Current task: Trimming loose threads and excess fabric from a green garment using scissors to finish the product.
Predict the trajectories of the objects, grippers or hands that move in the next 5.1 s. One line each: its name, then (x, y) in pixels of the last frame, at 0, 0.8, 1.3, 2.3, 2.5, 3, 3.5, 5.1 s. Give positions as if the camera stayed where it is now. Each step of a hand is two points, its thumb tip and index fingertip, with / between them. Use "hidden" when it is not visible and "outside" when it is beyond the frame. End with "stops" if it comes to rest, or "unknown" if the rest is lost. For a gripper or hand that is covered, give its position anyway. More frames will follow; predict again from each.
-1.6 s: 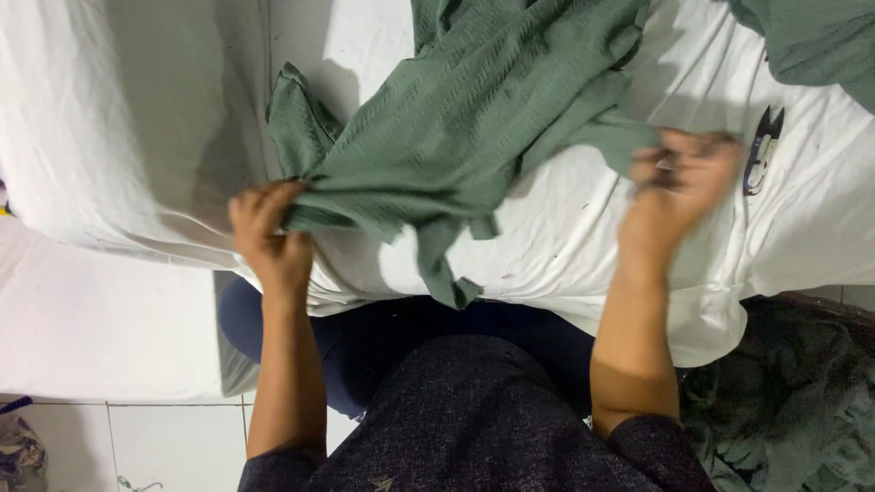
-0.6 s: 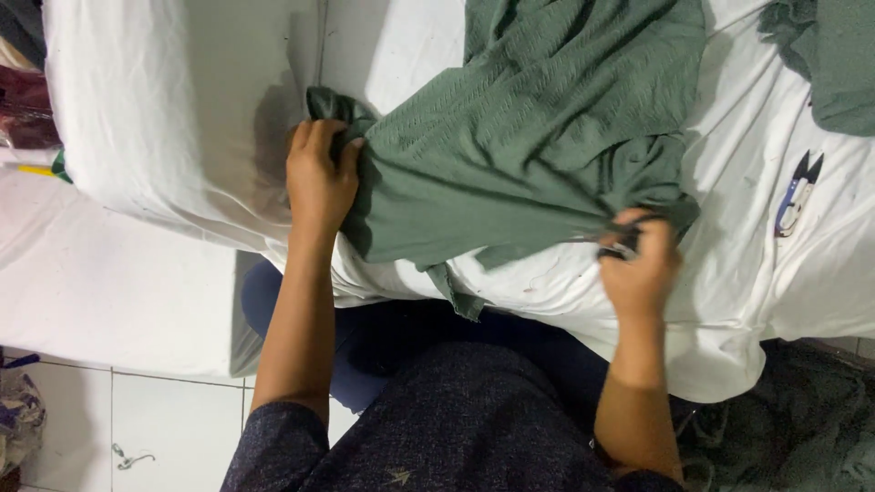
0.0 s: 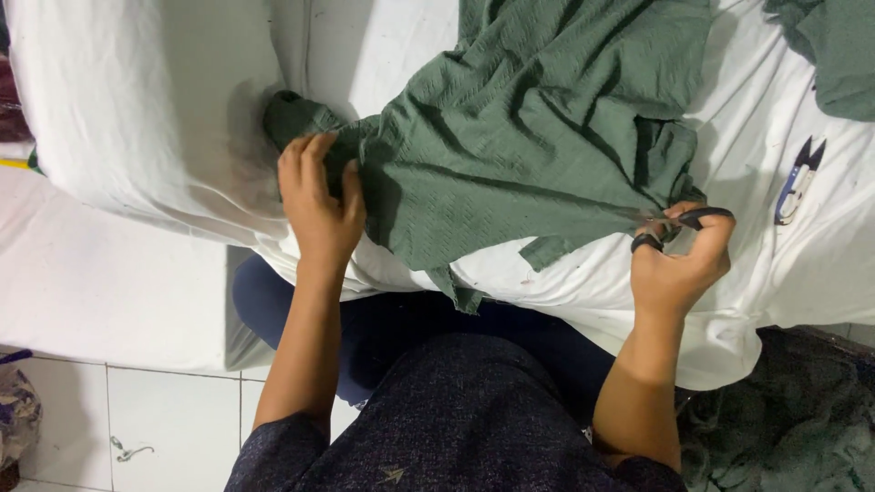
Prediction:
green textured garment: (526, 137) (518, 139) (508, 142) (504, 102) (501, 90) (538, 105) (508, 39) (566, 18)
black-handled scissors: (663, 225) (669, 219) (651, 198) (613, 104) (741, 70) (871, 47) outside outside
left hand: (347, 161)/(331, 135) (338, 152)/(342, 152) (488, 301)/(475, 256) (488, 226)/(446, 179) (415, 188)/(416, 169) (267, 52)/(267, 15) outside (319, 35)/outside
right hand: (666, 232)/(683, 224) (655, 226)/(685, 216) (623, 192)/(656, 179) (606, 127)/(641, 88) (723, 78)/(782, 48) (871, 65)/outside outside outside

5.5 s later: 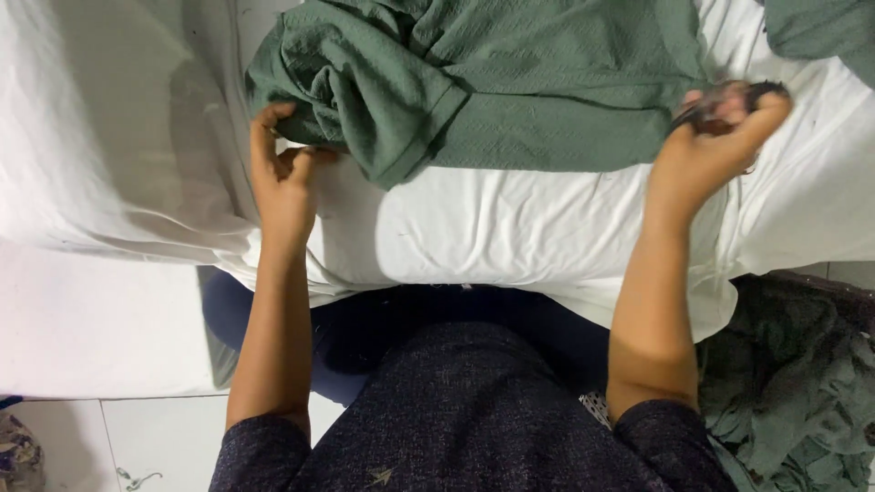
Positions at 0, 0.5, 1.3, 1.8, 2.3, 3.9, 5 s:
green textured garment: (485, 82) (481, 69) (491, 50) (492, 50) (478, 60) outside (427, 102)
black-handled scissors: (722, 104) (511, 123) (570, 102) (645, 145) (660, 171) (874, 37) (565, 176)
left hand: (308, 157)/(296, 111) (291, 127)/(280, 127) (457, 135)/(458, 112) (440, 176)/(426, 106) (278, 114)/(277, 108) outside (369, 164)/(358, 152)
right hand: (698, 105)/(729, 93) (498, 127)/(525, 115) (544, 101)/(580, 88) (600, 151)/(663, 142) (612, 166)/(667, 158) outside (527, 157)/(546, 153)

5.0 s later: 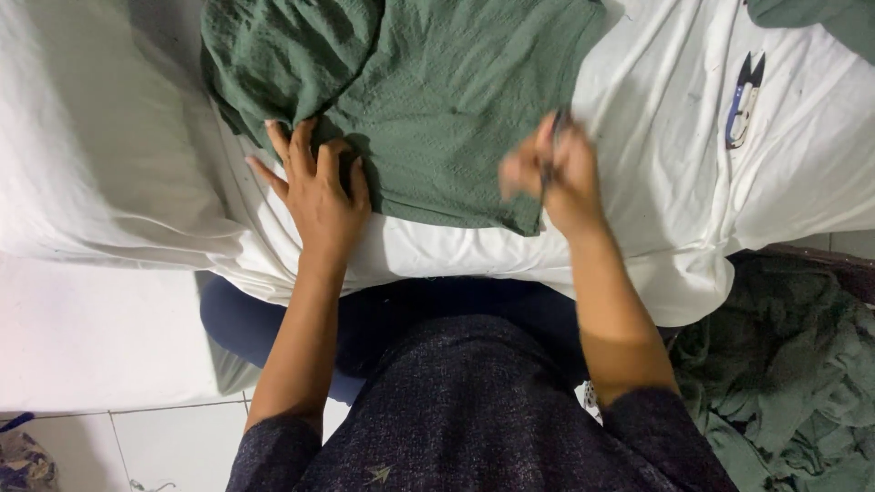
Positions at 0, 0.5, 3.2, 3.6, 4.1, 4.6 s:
green textured garment: (410, 96) (417, 98) hidden (452, 78) (441, 125) (443, 117)
black-handled scissors: (550, 161) (559, 208) hidden (661, 146) (606, 187) (592, 176)
left hand: (356, 161)/(344, 150) (452, 182)/(444, 185) outside (224, 170)/(222, 158) (273, 219)/(278, 203) (285, 213)/(287, 199)
right hand: (510, 144)/(529, 139) (543, 209)/(568, 195) unknown

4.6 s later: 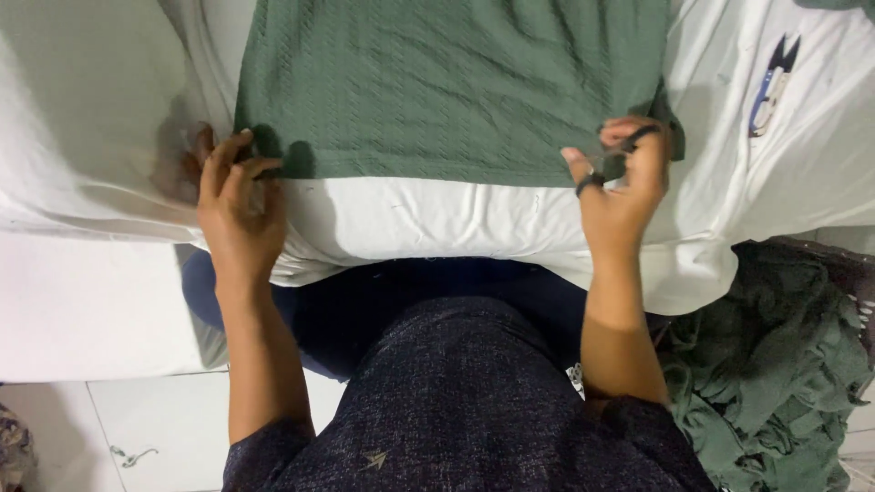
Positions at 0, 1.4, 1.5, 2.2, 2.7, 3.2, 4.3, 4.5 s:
black-handled scissors: (615, 157) (494, 191) (495, 184) (566, 123) (374, 140) (425, 244) (597, 166) (611, 137)
left hand: (276, 182)/(279, 166) (264, 191)/(267, 155) (256, 177)/(264, 154) (254, 121)/(252, 118) (273, 127)/(254, 103) (288, 131)/(237, 96) (446, 197)/(443, 154) (480, 181)/(466, 155)
right hand: (560, 146)/(602, 137) (491, 182)/(506, 175) (498, 169)/(505, 171) (545, 129)/(576, 111) (388, 142)/(395, 126) (423, 244)/(427, 231) (590, 158)/(618, 156) (586, 132)/(630, 125)

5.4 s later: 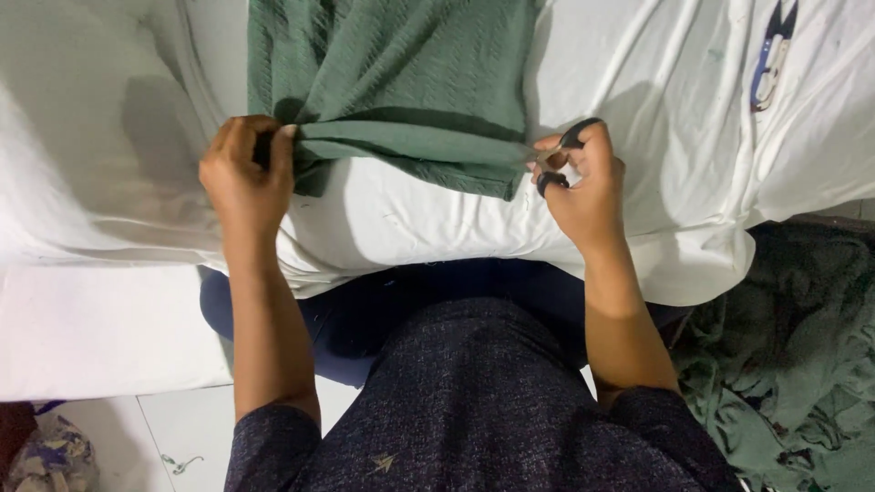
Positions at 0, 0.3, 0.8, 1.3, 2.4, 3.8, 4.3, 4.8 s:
green textured garment: (390, 82) (391, 84) (386, 84) (390, 91) (383, 94) (384, 22) (518, 41) outside
black-handled scissors: (550, 157) (558, 114) (423, 174) (478, 268) (562, 397) hidden outside (641, 60)
left hand: (286, 126)/(276, 131) (354, 147)/(349, 145) (405, 150)/(403, 142) (393, 154)/(397, 142) (496, 171)/(497, 170) (326, 80)/(328, 44) (260, 87)/(284, 103) (25, 128)/(68, 91)
right hand: (536, 162)/(553, 148) (540, 117)/(572, 110) (435, 167)/(448, 152) (489, 274)/(476, 251) (601, 397)/(572, 350) outside outside unknown

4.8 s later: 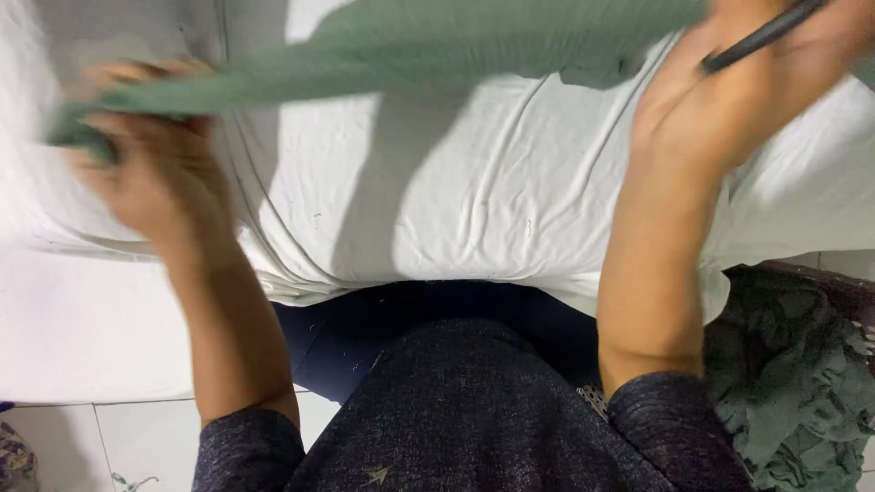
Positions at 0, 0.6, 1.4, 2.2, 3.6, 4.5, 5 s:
green textured garment: (479, 38) (460, 102) (457, 112) (469, 111) stops
black-handled scissors: (639, 116) (574, 159) (607, 165) (635, 161) (620, 181) (637, 203) (557, 228)
left hand: (107, 118)/(142, 89) (304, 170)/(305, 170) (269, 167)/(280, 177) (459, 218)/(452, 193) (358, 203)/(367, 168) (381, 182)/(380, 173) (477, 216)/(479, 196)

